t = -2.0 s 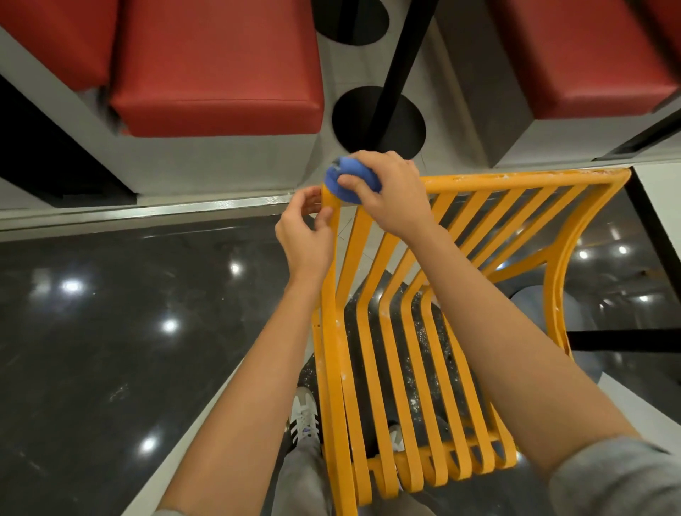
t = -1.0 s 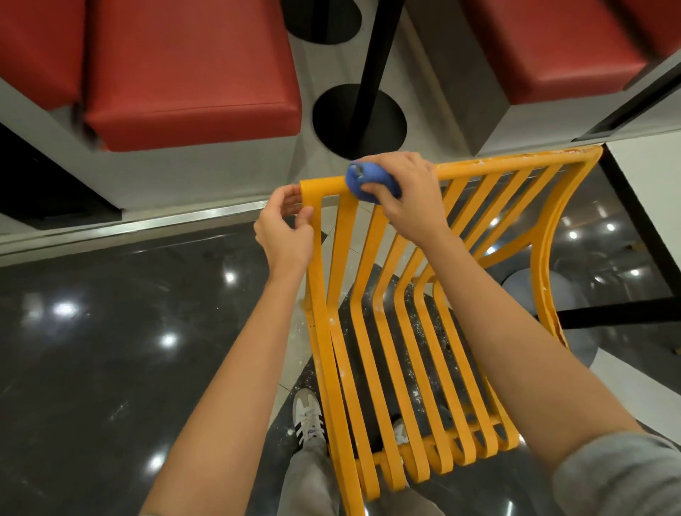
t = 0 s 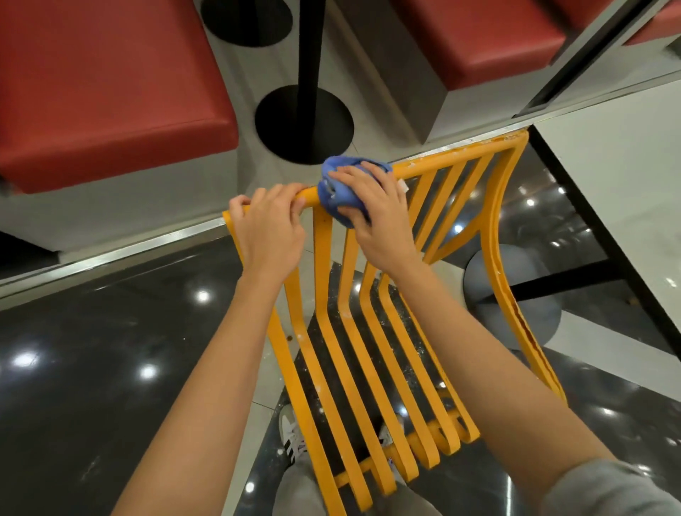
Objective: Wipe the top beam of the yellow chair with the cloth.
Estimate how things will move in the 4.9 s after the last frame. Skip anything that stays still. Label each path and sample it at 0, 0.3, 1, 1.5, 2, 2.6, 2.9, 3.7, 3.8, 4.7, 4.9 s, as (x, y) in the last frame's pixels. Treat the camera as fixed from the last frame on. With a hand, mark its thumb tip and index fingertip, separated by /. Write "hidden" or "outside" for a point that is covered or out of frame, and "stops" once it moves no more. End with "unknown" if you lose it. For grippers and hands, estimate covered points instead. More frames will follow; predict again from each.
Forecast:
blue cloth: (347, 187) (358, 179) (407, 165) (444, 165) (450, 159) (424, 166) (380, 183) (371, 188) (372, 210) (324, 188) (397, 170)
left hand: (296, 192)/(303, 184) (295, 192)/(302, 185) (355, 176)/(360, 161) (352, 178)/(359, 164) (349, 179)/(358, 164) (352, 180)/(355, 159) (298, 200)/(296, 183) (296, 198)/(300, 182) (297, 197)/(301, 182) (295, 200)/(300, 199) (298, 198)/(301, 187)
right hand: (348, 205)/(338, 175) (354, 184)/(349, 164) (408, 162)/(406, 146) (446, 169)/(440, 144) (445, 158)/(442, 137) (422, 160)/(421, 155) (368, 180)/(368, 166) (363, 206)/(366, 176) (365, 224)/(376, 197) (312, 195)/(314, 167) (393, 169)/(395, 158)

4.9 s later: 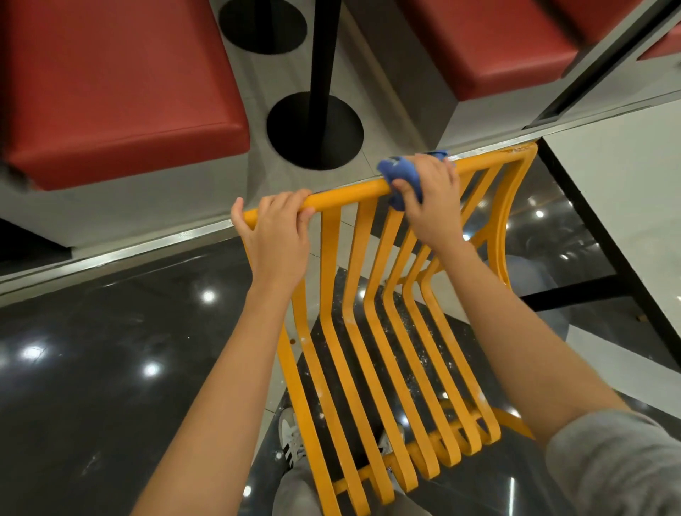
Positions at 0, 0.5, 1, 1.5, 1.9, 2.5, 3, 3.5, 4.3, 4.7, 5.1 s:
blue cloth: (404, 178) (332, 193) (445, 167) (477, 170) (475, 168) (500, 157) (507, 148) (505, 156) (515, 148) (518, 149) (525, 157)
left hand: (306, 203)/(310, 192) (304, 205)/(305, 198) (345, 182)/(348, 172) (407, 175)/(423, 152) (405, 179)/(421, 153) (406, 181)/(420, 154) (406, 179)/(422, 154) (407, 182)/(421, 154) (407, 181)/(422, 154) (407, 174)/(423, 154) (452, 163)/(450, 155)
right hand: (401, 176)/(403, 166) (314, 198)/(318, 181) (429, 174)/(434, 154) (475, 178)/(472, 154) (476, 171)/(469, 152) (497, 159)/(492, 145) (510, 135)/(505, 139) (506, 152)/(501, 147) (514, 134)/(508, 140) (524, 138)/(521, 135) (525, 148)/(534, 143)

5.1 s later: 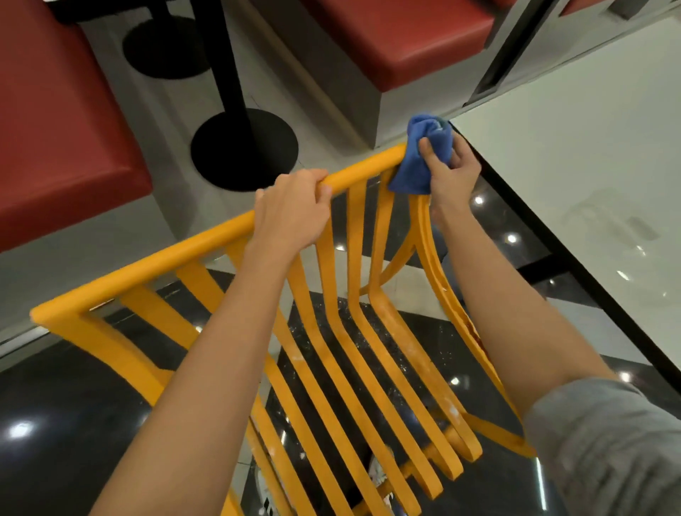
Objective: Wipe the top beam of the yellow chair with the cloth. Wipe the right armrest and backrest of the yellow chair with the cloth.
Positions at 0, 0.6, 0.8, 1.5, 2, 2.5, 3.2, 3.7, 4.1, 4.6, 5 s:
blue cloth: (422, 152) (422, 191) (423, 173) (428, 221) (421, 135) (426, 203) (444, 279) (443, 279) (451, 291) (459, 312) (461, 316)
left hand: (326, 179)/(328, 168) (422, 140)/(423, 143) (427, 139)/(424, 136) (425, 138)/(419, 128) (419, 133)/(407, 106) (418, 135)/(414, 129) (421, 132)/(414, 124) (421, 132)/(414, 125) (422, 133)/(415, 124) (426, 296)/(446, 264) (420, 302)/(445, 266)
right hand: (418, 142)/(429, 134) (419, 182)/(425, 175) (424, 162)/(427, 158) (426, 210)/(424, 207) (421, 124)/(424, 119) (426, 194)/(426, 189) (436, 266)/(439, 261) (436, 264)/(438, 264) (444, 276)/(446, 278) (451, 301)/(452, 295) (450, 305)/(452, 302)

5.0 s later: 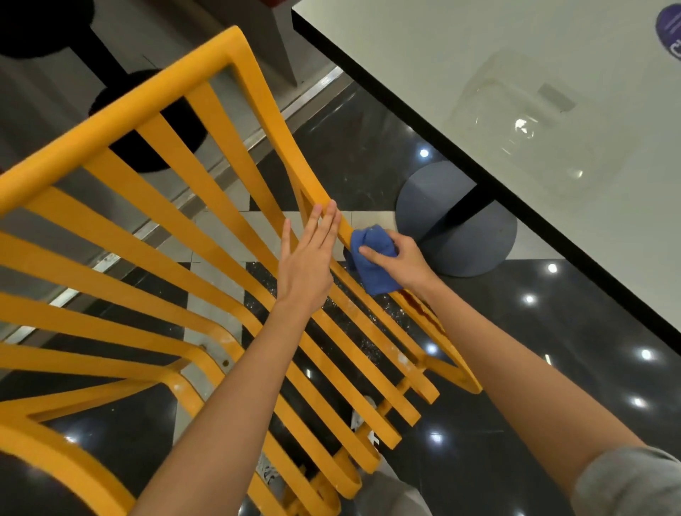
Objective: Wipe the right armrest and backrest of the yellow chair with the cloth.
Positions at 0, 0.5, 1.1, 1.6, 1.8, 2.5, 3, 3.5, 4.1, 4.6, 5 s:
blue cloth: (375, 259) (378, 268) (362, 244) (380, 262) (408, 297) (382, 272) (387, 279) (405, 293) (409, 297) (415, 303) (411, 304)
left hand: (320, 254)/(333, 205) (324, 253)/(333, 204) (330, 248)/(334, 205) (328, 252)/(334, 205) (330, 254)/(335, 206) (331, 254)/(334, 204) (338, 250)/(336, 205) (364, 276)/(367, 248) stops
right hand: (358, 249)/(364, 244) (359, 258)/(370, 248) (345, 230)/(346, 231) (362, 246)/(371, 254) (390, 286)/(393, 286) (368, 265)/(388, 264) (374, 269)/(392, 270) (387, 275)/(403, 292) (392, 284)/(402, 290) (399, 301)/(398, 292) (401, 303)/(410, 287)

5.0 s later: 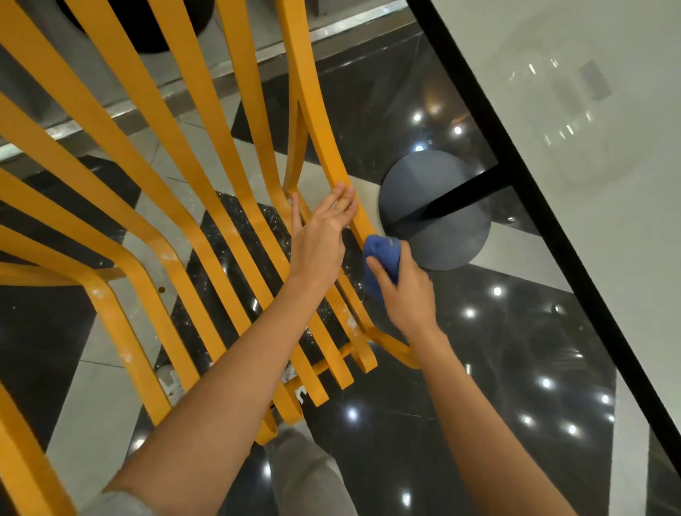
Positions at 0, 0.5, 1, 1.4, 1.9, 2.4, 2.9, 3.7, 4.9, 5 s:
blue cloth: (381, 263) (385, 273) (396, 278) (408, 300) (416, 315) (414, 314) (416, 309) (420, 335) (393, 285) (415, 320)
left hand: (337, 224)/(354, 191) (352, 217)/(355, 192) (379, 251)/(373, 223) (381, 258)/(378, 234) (381, 260)/(377, 234) (382, 259)/(377, 232) (382, 260)/(377, 232) (385, 263)/(380, 232) (360, 234)/(355, 215) (367, 237)/(356, 215)
right hand: (371, 258)/(384, 247) (382, 272)/(396, 257) (385, 263)/(387, 266) (407, 281)/(405, 294) (416, 306)/(419, 301) (412, 299)/(413, 298) (420, 288)/(415, 296) (421, 329)/(426, 317) (390, 269)/(387, 268) (411, 311)/(409, 305)

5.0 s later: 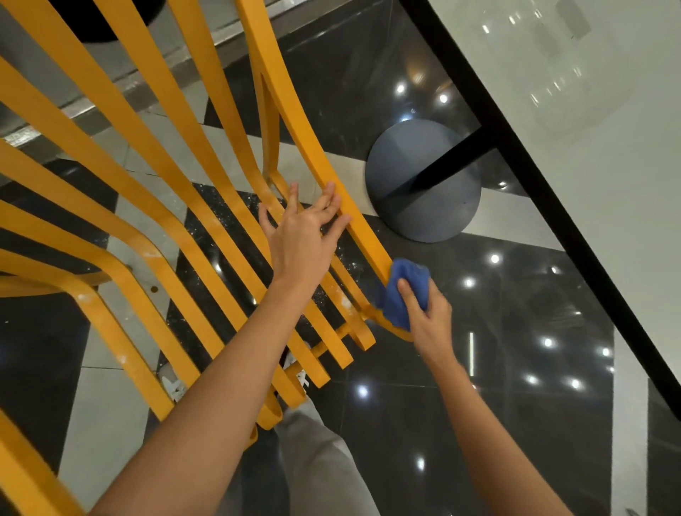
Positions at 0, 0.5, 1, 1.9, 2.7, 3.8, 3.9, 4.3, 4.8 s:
blue cloth: (405, 291) (419, 319) (405, 295) (343, 183) (314, 133) (363, 216) (363, 228) (334, 186) (310, 151)
left hand: (347, 211)/(335, 191) (367, 224)/(337, 193) (366, 223)/(338, 195) (343, 219)/(336, 190) (381, 235)/(337, 194) (367, 240)/(366, 214) (368, 255)/(369, 220) (339, 204)/(355, 174) (315, 175)/(331, 146)
right hand: (401, 283)/(399, 277) (432, 310)/(414, 305) (401, 277)/(397, 279) (328, 166)/(331, 168) (297, 123)/(303, 120) (380, 270)/(395, 247) (379, 270)/(394, 253) (381, 275)/(388, 272) (362, 254)/(370, 222)

